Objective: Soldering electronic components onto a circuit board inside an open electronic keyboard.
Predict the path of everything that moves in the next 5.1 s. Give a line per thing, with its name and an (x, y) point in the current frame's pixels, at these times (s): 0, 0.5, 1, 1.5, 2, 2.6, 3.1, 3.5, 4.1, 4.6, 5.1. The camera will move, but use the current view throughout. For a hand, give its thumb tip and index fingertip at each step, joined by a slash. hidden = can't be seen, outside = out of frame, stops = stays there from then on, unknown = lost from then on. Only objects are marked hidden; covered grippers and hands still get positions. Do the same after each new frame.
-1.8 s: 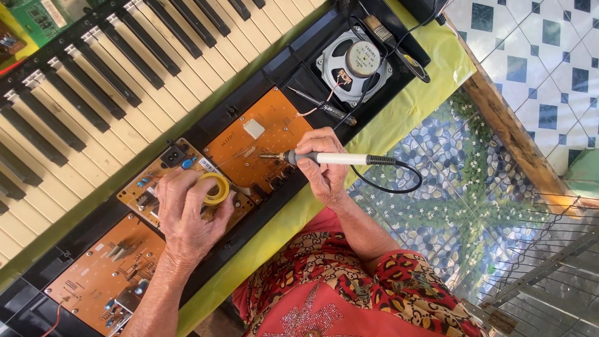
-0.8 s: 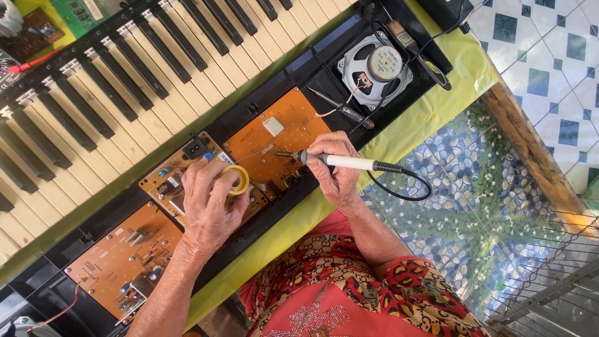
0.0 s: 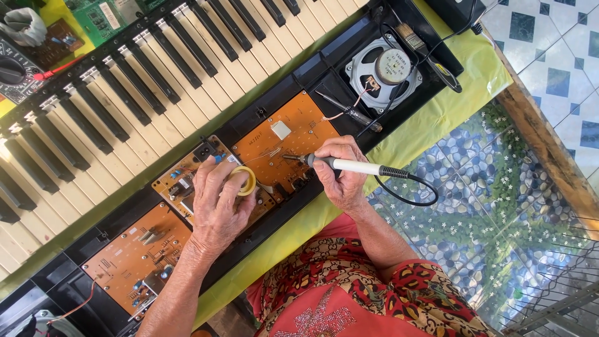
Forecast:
white and grey soldering iron: (347, 165) (345, 168) (345, 169) (356, 167) (340, 164) (344, 163) (404, 152) (323, 115) (296, 123) (299, 126) (286, 131)
right hand: (318, 160)/(319, 155) (317, 162)/(318, 158) (318, 163)/(319, 159) (329, 156)/(329, 156) (311, 155)/(313, 152) (313, 156)/(317, 152) (371, 143)/(361, 151) (294, 129)/(304, 106) (287, 130)/(288, 117) (288, 129)/(293, 121) (280, 125)/(285, 126)

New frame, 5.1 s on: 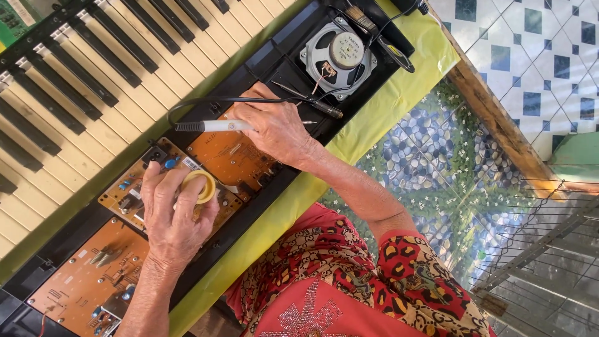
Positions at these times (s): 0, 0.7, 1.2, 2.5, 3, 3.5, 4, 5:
white and grey soldering iron: (241, 125) (232, 137) (233, 119) (304, 133) (286, 153) (314, 145) (304, 147) (295, 160)
yellow solder wire spool: (199, 187) (200, 186) (201, 186) (189, 189) (182, 191) (154, 192) (179, 189) (186, 192)
left hand: (210, 186)/(202, 178) (212, 186)/(203, 177) (213, 186)/(204, 177) (200, 186)/(193, 182) (199, 190)/(188, 184) (173, 193)/(157, 186) (194, 190)/(183, 185) (196, 193)/(189, 189)
right hand: (234, 120)/(239, 121) (239, 130)/(236, 131) (232, 121)/(237, 125) (268, 148)/(255, 141) (246, 166)/(248, 150) (264, 152)/(275, 135) (259, 150)/(271, 141) (250, 164)/(265, 155)

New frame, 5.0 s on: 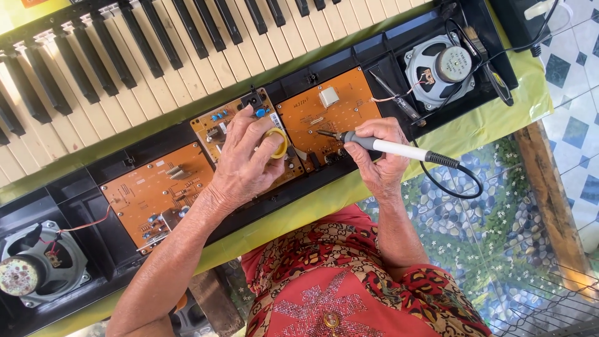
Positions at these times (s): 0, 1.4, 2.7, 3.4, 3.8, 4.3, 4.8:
white and grey soldering iron: (388, 147) (385, 150) (375, 145) (348, 150) (338, 152) stops
yellow solder wire spool: (274, 143) (275, 144) (246, 140) (239, 153) stops
left hand: (280, 149)/(280, 141) (280, 147)/(280, 142) (252, 146)/(253, 138) (242, 154)/(242, 152) stops
right hand: (345, 137)/(361, 134) (344, 139)/(358, 136) (326, 140)/(342, 132) (306, 146)/(321, 139) (299, 147)/(312, 140) stops

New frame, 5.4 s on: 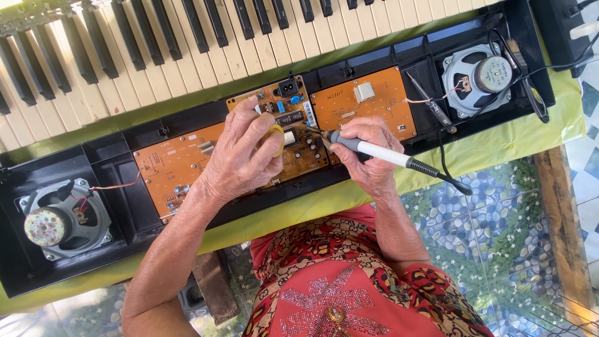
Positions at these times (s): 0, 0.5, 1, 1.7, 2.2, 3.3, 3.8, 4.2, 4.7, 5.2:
white and grey soldering iron: (373, 150) (371, 151) (370, 151) (369, 147) (371, 142) (392, 144) (384, 145) (382, 145) (384, 146) (390, 145)
yellow solder wire spool: (274, 139) (277, 140) (277, 141) (278, 141) (277, 142) (273, 159) (282, 158) stops
left hand: (273, 138)/(278, 140) (273, 139)/(277, 145) (275, 139)/(279, 143) (276, 139)/(280, 144) (276, 139)/(279, 144) (277, 160)/(278, 158) (282, 158)/(283, 159) (283, 158)/(286, 158) stops
right hand: (333, 140)/(345, 134) (331, 141)/(343, 137) (331, 142)/(344, 137) (329, 140)/(342, 134) (333, 136)/(345, 129) (356, 139)/(363, 134) (346, 136)/(356, 135) (344, 136)/(354, 135) (346, 136)/(356, 134) (353, 135)/(359, 136)

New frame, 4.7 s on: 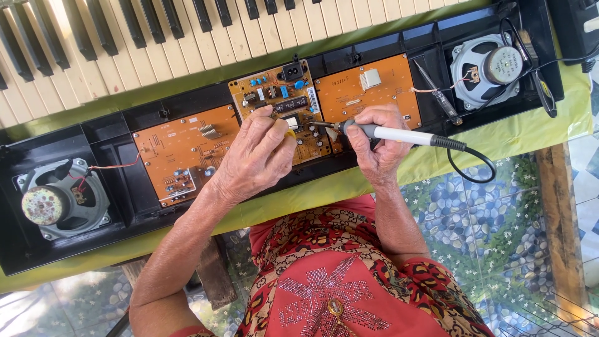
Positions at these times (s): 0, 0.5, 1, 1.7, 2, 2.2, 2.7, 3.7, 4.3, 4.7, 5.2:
white and grey soldering iron: (388, 134) (394, 133) (396, 133) (393, 132) (391, 132) (390, 130) (401, 132) (394, 130) (388, 131) (385, 138) (387, 163)
yellow solder wire spool: (286, 140) (288, 144) (287, 147) (288, 146) (288, 146) (288, 145) (286, 150) (294, 150) (294, 151) (286, 154) (241, 169)
left hand: (284, 142)/(287, 141) (287, 144)/(291, 145) (284, 149)/(289, 151) (287, 145)/(291, 148) (288, 147)/(291, 147) (289, 148)/(292, 147) (285, 151)/(288, 152) (294, 159)/(294, 154) (295, 160)/(295, 155) (284, 154)/(288, 156) (250, 169)/(248, 164)
right hand: (351, 122)/(360, 121) (357, 122)/(363, 123) (360, 122)/(366, 122) (358, 121)/(363, 121) (355, 120)/(361, 122) (354, 121)/(360, 120) (366, 119)/(370, 120) (356, 122)/(361, 123) (351, 122)/(356, 123) (353, 129)/(356, 130) (352, 157)/(350, 139)

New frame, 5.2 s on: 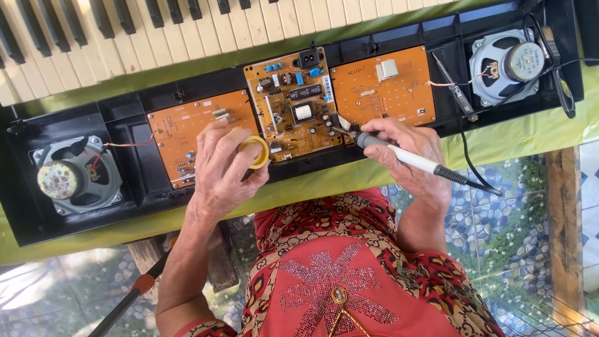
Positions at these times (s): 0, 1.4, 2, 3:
white and grey soldering iron: (399, 154) (347, 166) (342, 161) (335, 154)
yellow solder wire spool: (253, 153) (218, 155) (231, 136) (238, 119)
left hand: (261, 154)/(260, 148) (235, 160)/(212, 138) (241, 143)/(235, 114) (247, 129)/(247, 109)
right hand: (365, 146)/(363, 128) (311, 163)/(313, 149) (307, 153)/(310, 143) (301, 145)/(306, 137)

